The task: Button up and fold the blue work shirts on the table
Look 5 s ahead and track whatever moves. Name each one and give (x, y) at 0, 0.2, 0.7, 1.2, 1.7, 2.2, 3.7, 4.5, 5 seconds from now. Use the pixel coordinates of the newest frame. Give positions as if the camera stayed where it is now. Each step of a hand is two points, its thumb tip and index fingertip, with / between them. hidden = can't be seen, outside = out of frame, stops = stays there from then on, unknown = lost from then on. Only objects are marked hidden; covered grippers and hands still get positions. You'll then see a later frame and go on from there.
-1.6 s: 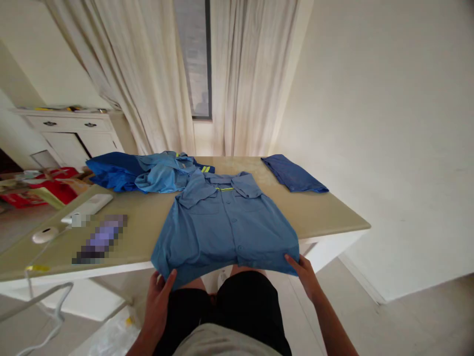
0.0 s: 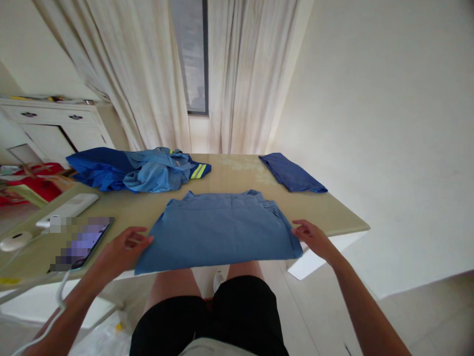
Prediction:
light blue work shirt: (221, 233) (221, 234) (219, 234) (217, 231) (231, 238) (309, 172) (287, 167) stops
light blue work shirt with NJPC logo: (157, 170) (157, 170) (157, 170) (157, 170) (157, 170) (157, 170) (163, 168) (236, 172) (216, 190)
right hand: (292, 231)/(290, 225) (269, 207)/(268, 196) (266, 198)/(263, 199) (246, 207)/(240, 192) (276, 222)/(275, 220) (295, 139)/(287, 136) (256, 189)/(259, 183) unknown

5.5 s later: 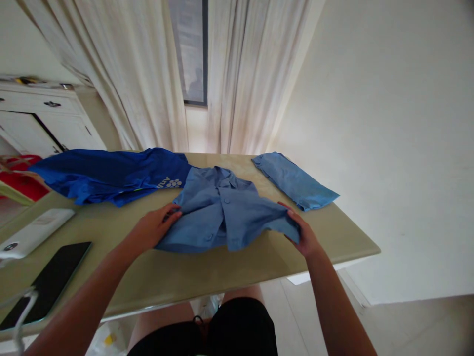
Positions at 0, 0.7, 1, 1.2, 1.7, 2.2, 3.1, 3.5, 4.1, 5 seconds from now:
light blue work shirt with NJPC logo: (222, 210) (216, 242) (217, 239) (221, 237) (221, 239) (220, 235) (227, 240) (223, 236) stops
left hand: (180, 216)/(181, 210) (178, 195)/(178, 195) (163, 183)/(161, 175) (200, 202)/(196, 192) (189, 209)/(189, 199) (146, 316)/(153, 292) (222, 213)/(228, 209) (219, 200)/(219, 194) (225, 201)/(226, 201) (226, 200)/(226, 200)
right hand: (287, 212)/(280, 203) (248, 211)/(254, 201) (256, 204)/(255, 204) (298, 189)/(295, 185) (243, 201)/(246, 192) (280, 223)/(278, 219) (250, 229)/(251, 224) (225, 207)/(227, 208) stops

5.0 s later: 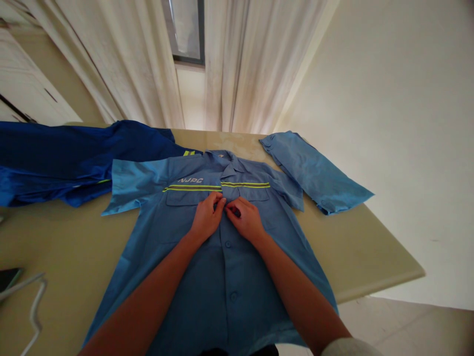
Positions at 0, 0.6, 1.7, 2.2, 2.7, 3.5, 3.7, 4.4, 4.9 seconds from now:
light blue work shirt with NJPC logo: (221, 247) (221, 256) (224, 256) (215, 264) (214, 266) (215, 261) stops
left hand: (224, 199)/(224, 199) (229, 206)/(232, 192) (221, 199)/(225, 198) (222, 225)/(219, 227) (222, 227)/(217, 225) (218, 226)/(216, 227) (217, 226)/(217, 224) stops
right hand: (228, 209)/(226, 210) (251, 196)/(253, 180) (234, 206)/(232, 213) (226, 208)/(233, 211) (225, 227)/(227, 228) (225, 223)/(225, 222) (225, 224)/(227, 225) stops

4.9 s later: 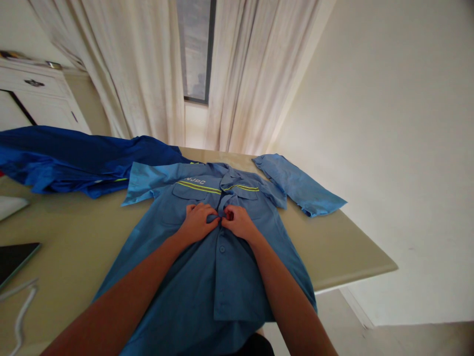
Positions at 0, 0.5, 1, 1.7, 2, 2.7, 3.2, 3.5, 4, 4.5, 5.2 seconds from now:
left hand: (218, 219)/(217, 219) (216, 218)/(217, 219) (214, 218)/(217, 220) (216, 218)/(222, 213) (222, 231)/(229, 222) (232, 242)/(222, 247) (238, 242)/(223, 247) (229, 250)/(217, 249) (229, 257)/(224, 253) (225, 252)/(216, 250) (227, 254)/(219, 252)
right hand: (224, 222)/(227, 220) (224, 221)/(225, 220) (221, 221)/(222, 219) (228, 213)/(230, 212) (232, 205)/(234, 204) (235, 250)/(231, 249) (232, 252)/(232, 255) stops

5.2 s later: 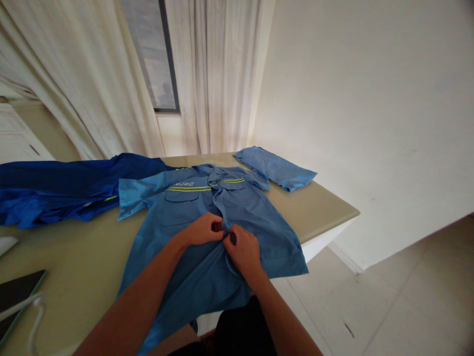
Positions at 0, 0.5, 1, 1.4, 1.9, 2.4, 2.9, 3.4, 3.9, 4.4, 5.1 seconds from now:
light blue work shirt with NJPC logo: (212, 242) (212, 242) (212, 243) (212, 242) (210, 237) (213, 239) (214, 234) (215, 234) (211, 236) (210, 233) (212, 231)
left hand: (225, 235)/(218, 236) (226, 236)/(219, 234) (225, 232)/(219, 234) (226, 231)/(220, 232) (217, 212)/(216, 204) (214, 222)/(213, 208) (217, 271)/(221, 246) (222, 219)/(219, 209) (212, 209)/(217, 203) (210, 205)/(212, 203) (211, 203)/(212, 203)
right hand: (231, 236)/(229, 237) (230, 236)/(229, 236) (230, 239)/(228, 241) (229, 236)/(229, 238) (250, 221)/(249, 230) (251, 220)/(247, 222) (247, 221)/(242, 221) (242, 225)/(235, 226) (211, 201)/(220, 206) (211, 202)/(219, 206) (215, 197)/(216, 200)

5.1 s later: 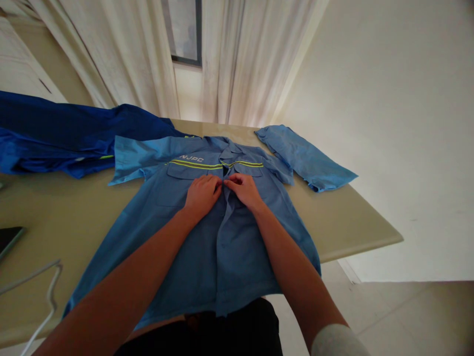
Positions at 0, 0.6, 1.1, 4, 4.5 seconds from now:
light blue work shirt with NJPC logo: (215, 220) (215, 221) (215, 220) (228, 216) (226, 217)

